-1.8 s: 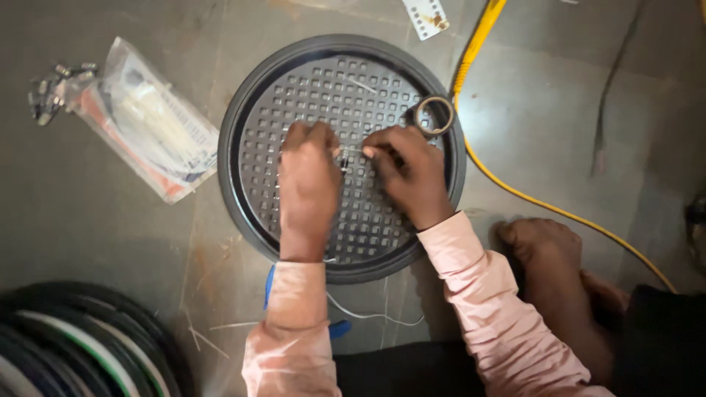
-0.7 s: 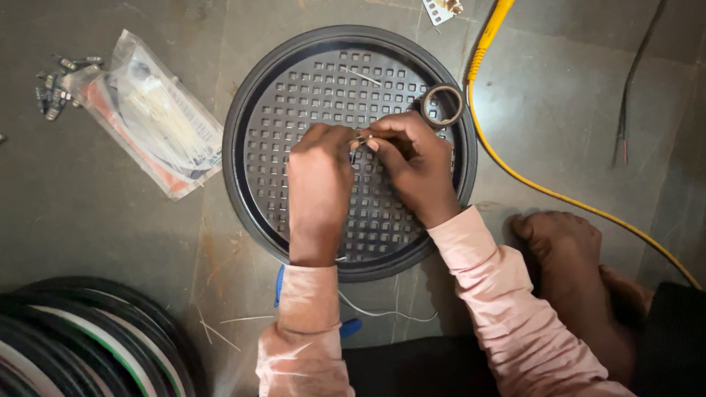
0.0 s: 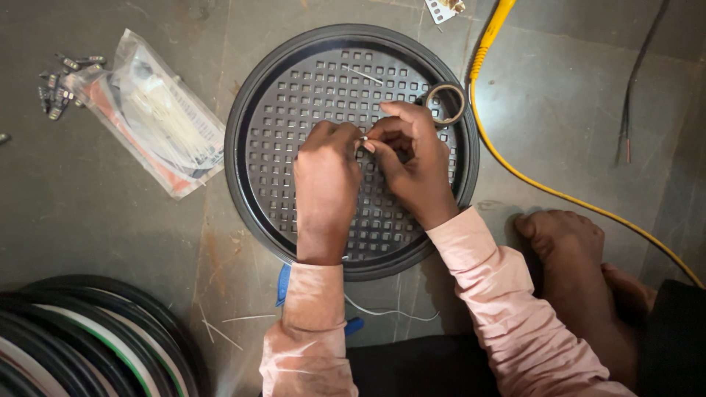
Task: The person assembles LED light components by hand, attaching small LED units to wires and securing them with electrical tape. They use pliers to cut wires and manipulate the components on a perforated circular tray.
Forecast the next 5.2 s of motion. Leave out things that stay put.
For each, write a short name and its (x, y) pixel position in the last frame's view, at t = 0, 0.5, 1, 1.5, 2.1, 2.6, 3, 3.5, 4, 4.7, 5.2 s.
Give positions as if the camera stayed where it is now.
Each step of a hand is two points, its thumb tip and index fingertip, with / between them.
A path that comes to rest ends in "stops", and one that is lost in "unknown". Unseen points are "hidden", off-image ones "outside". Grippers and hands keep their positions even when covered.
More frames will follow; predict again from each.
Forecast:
white wire with small LED: (345, 276) (346, 275) (346, 275) (347, 298) (349, 303) (349, 304) (348, 301) (348, 300) (349, 305) (345, 299) (343, 300)
left hand: (348, 147)/(358, 137) (348, 148)/(356, 136) (347, 148)/(356, 133) (347, 150)/(355, 136) (349, 152)/(354, 132) (349, 145)/(354, 132) (346, 148)/(358, 126) (345, 148)/(357, 122) (345, 156)/(354, 121) (341, 146)/(345, 134) (344, 149)/(351, 133)
right hand: (368, 146)/(386, 107) (369, 145)/(386, 108) (368, 146)/(381, 110) (369, 145)/(371, 135) (367, 146)/(370, 138) (366, 143)/(369, 137) (368, 141)/(372, 135) (366, 141)/(371, 133) (365, 142)/(369, 135) (362, 138)/(360, 130) (365, 141)/(366, 131)

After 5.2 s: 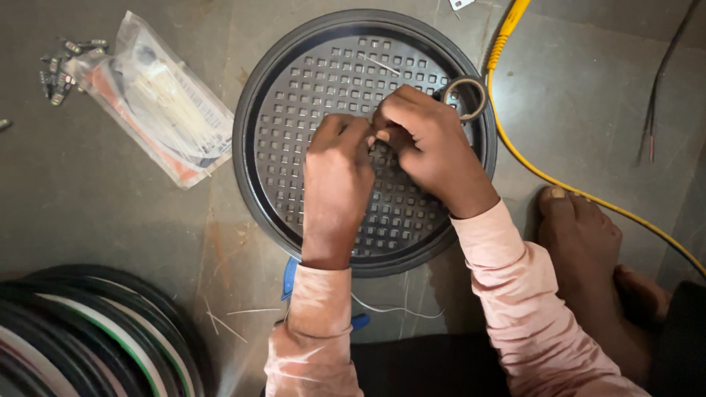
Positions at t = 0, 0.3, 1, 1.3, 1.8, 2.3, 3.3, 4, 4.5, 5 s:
white wire with small LED: (354, 296) (354, 292) (358, 308) (362, 307) (329, 242) (368, 306) (315, 237) (316, 243) (325, 239) (301, 250)
left hand: (359, 141)/(367, 124) (360, 142)/(366, 131) (366, 150)/(357, 149) (368, 145)/(359, 143) (373, 138)/(374, 129) (377, 148)/(362, 133) (371, 146)/(362, 140) (373, 146)/(362, 141) (367, 148)/(365, 145) (172, 140)/(176, 133)
right hand: (382, 134)/(384, 123) (382, 140)/(386, 128) (379, 136)/(385, 130) (378, 140)/(385, 137) (382, 125)/(390, 120) (384, 118)/(393, 112) (387, 140)/(384, 137) (366, 108)/(356, 108) (352, 98)/(356, 99) (320, 336)/(301, 303)

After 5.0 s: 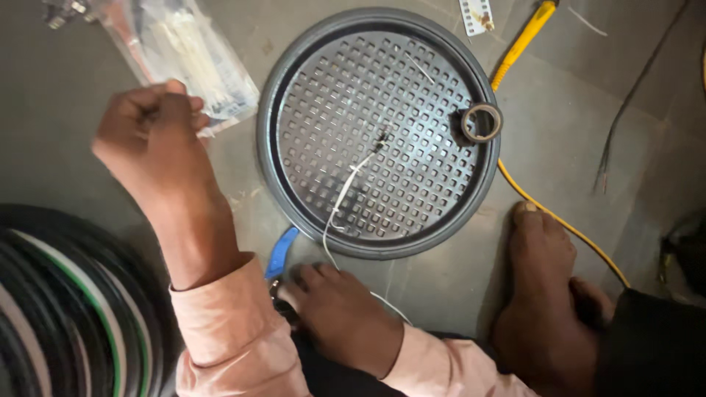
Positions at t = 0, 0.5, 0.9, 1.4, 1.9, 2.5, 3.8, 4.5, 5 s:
black perforated round tray: (378, 133) (378, 133) (378, 133) (378, 133) (378, 133) (378, 133) (385, 78) outside outside
black electrical tape roll: (480, 124) (480, 124) (480, 124) (480, 124) (480, 124) (480, 124) (595, 42) (463, 103) (463, 103)
blue-handled pliers: (277, 273) (326, 234) (443, 211) (404, 133) (394, 110) (405, 109) (574, 79) (465, 110) (465, 110)
white wire with small LED: (335, 210) (335, 210) (335, 210) (335, 210) (335, 210) (335, 210) (348, 164) outside outside
left hand: (186, 87)/(191, 82) (154, 75)/(162, 67) (361, 95)/(356, 74) (386, 92)/(393, 81) (379, 89)/(382, 85) (360, 68)/(365, 62) (278, 31)/outside outside outside
right hand: (298, 322)/(284, 285) (348, 306)/(315, 245) (431, 230)/(419, 186) (418, 158)/(422, 127) (408, 143)/(409, 111) (413, 139)/(421, 110) (548, 82)/(599, 52) outside outside

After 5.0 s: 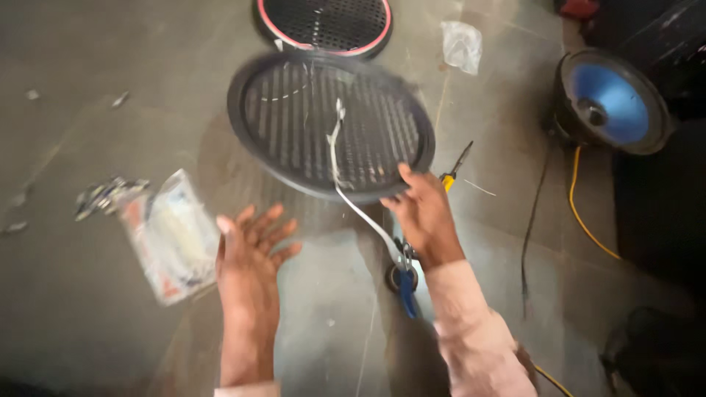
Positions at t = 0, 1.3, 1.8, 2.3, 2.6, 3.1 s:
black perforated round tray: (332, 125) (370, 28) outside (310, 4) (299, 3) outside
white wire with small LED: (336, 187) (357, 74) (352, 22) (307, 59) (300, 59) (298, 52)
small white plastic scrap: hidden (190, 59) (194, 63) (45, 149) (45, 149) hidden
left hand: (217, 228)/(251, 212) (258, 93)/(237, 75) (189, 90)/(170, 68) (285, 90)/(249, 72) (324, 95)/(277, 60) (325, 104)/(278, 55)
right hand: (403, 170)/(393, 164) (434, 101)/(428, 93) (417, 36)/(414, 33) (365, 53)/(363, 51) (362, 53)/(368, 59) (358, 55)/(364, 54)

